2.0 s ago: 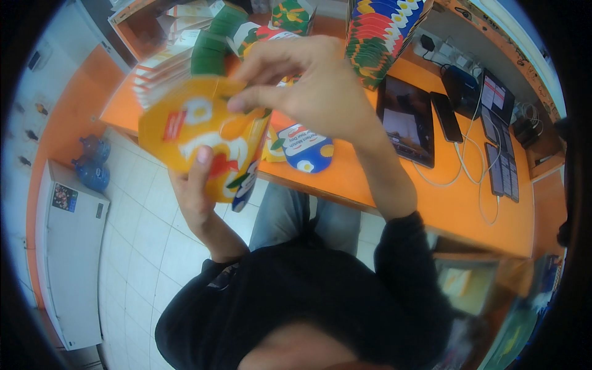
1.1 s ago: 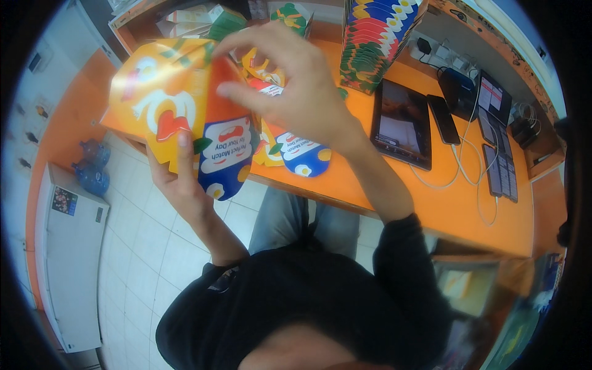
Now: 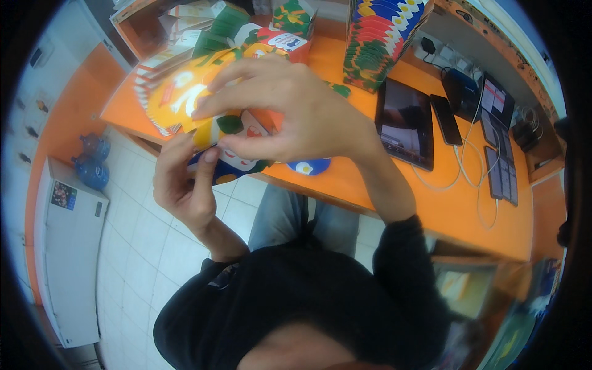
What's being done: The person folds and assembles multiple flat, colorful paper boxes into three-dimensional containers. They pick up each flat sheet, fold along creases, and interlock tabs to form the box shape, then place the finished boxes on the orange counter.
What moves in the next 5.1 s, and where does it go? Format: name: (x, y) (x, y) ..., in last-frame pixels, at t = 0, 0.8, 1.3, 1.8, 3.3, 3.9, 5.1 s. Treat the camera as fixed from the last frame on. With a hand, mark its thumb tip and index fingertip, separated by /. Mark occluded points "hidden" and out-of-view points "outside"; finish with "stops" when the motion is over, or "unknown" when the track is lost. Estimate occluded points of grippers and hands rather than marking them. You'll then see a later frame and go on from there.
colorful printed paper box: (211, 116) (237, 123) (219, 115) (222, 116) (150, 124) (156, 121) (171, 100)
left hand: (209, 152)/(194, 141) (237, 131)/(231, 107) (230, 138)/(224, 105) (195, 126)/(200, 95) (175, 147)/(143, 124) (181, 138)/(152, 113) (183, 126)/(180, 101)
right hand: (229, 144)/(207, 117) (260, 61)/(251, 40) (257, 73)/(228, 67) (262, 105)/(238, 100) (199, 107)/(212, 90) (204, 99)/(222, 84) (226, 95)/(239, 84)

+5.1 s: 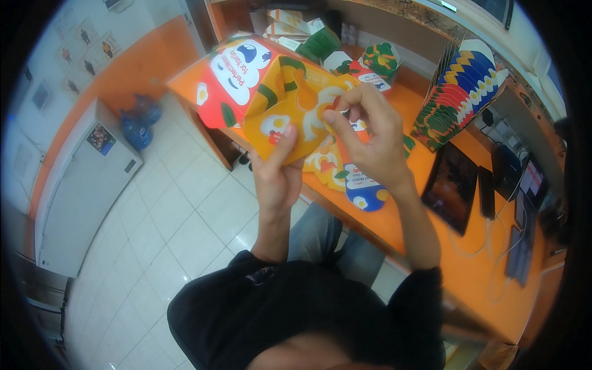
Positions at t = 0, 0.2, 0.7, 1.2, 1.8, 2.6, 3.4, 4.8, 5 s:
colorful printed paper box: (276, 100) (285, 109) (261, 127) (280, 124) (289, 123) (292, 118) (340, 120) (368, 158) (370, 176)
left hand: (281, 128)/(280, 103) (275, 131)/(282, 107) (303, 164)/(296, 120) (326, 147)/(308, 116) (302, 146)/(294, 110) (211, 178)/(286, 106) (284, 125)/(299, 99) (352, 186)/(356, 165) (349, 194)/(356, 159)
right hand: (328, 117)/(343, 112) (321, 128)/(340, 92) (330, 143)/(323, 100) (332, 117)/(325, 102) (339, 104)/(327, 96) (309, 161)/(313, 83) (463, 191)/(464, 189) (360, 198)/(380, 162) (362, 212)/(391, 168)

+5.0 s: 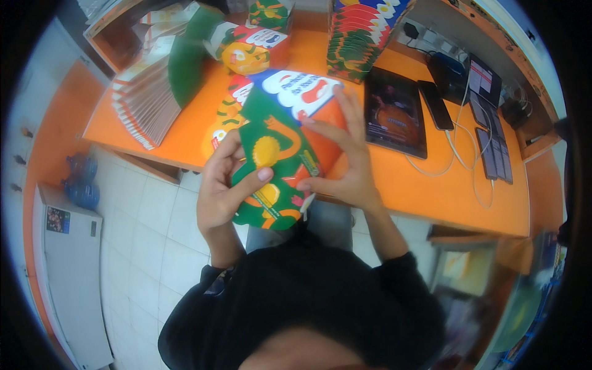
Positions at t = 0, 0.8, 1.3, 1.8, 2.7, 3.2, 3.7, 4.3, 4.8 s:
colorful printed paper box: (287, 143) (302, 142) (267, 138) (236, 119) (218, 135) (240, 159) (246, 169) (191, 155) (196, 160)
left hand: (270, 175)/(263, 133) (277, 191)/(296, 147) (261, 179)/(279, 142) (231, 149)/(196, 123) (200, 135)/(216, 115) (196, 139)/(214, 121) (194, 137)/(213, 118) (194, 158)/(185, 136) (197, 152)/(184, 136)
right hand: (298, 183)/(308, 124) (303, 168)/(307, 104) (287, 150)/(268, 111) (270, 80)/(259, 58) (240, 88)/(223, 75) (243, 103)/(231, 105) (241, 107)/(239, 110) (210, 120)/(185, 75) (209, 122)/(187, 84)

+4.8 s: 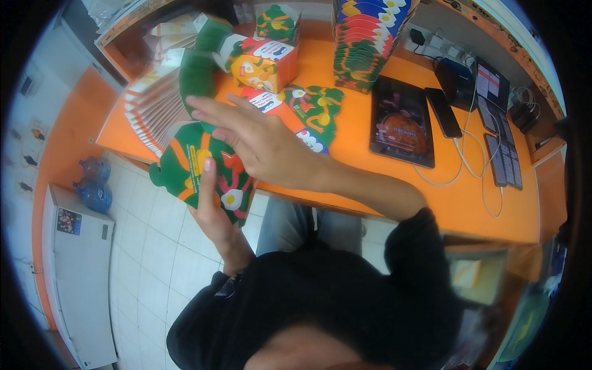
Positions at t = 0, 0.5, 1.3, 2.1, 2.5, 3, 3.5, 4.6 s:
colorful printed paper box: (205, 171) (190, 191) (188, 190) (183, 176) (200, 150) (223, 124) (227, 157) (218, 163)
left hand: (206, 164)/(194, 147) (171, 208)/(169, 166) (163, 194)/(162, 171) (148, 186)/(156, 158) (167, 226)/(180, 153) (231, 166)/(204, 140) (233, 178)/(209, 156) (193, 158)/(169, 152)
right hand: (217, 136)/(195, 99) (219, 185)/(186, 151) (215, 154)/(192, 131) (212, 181)/(182, 156) (222, 181)/(199, 93) (233, 149)/(212, 106) (233, 173)/(206, 134) (229, 153)/(205, 139)

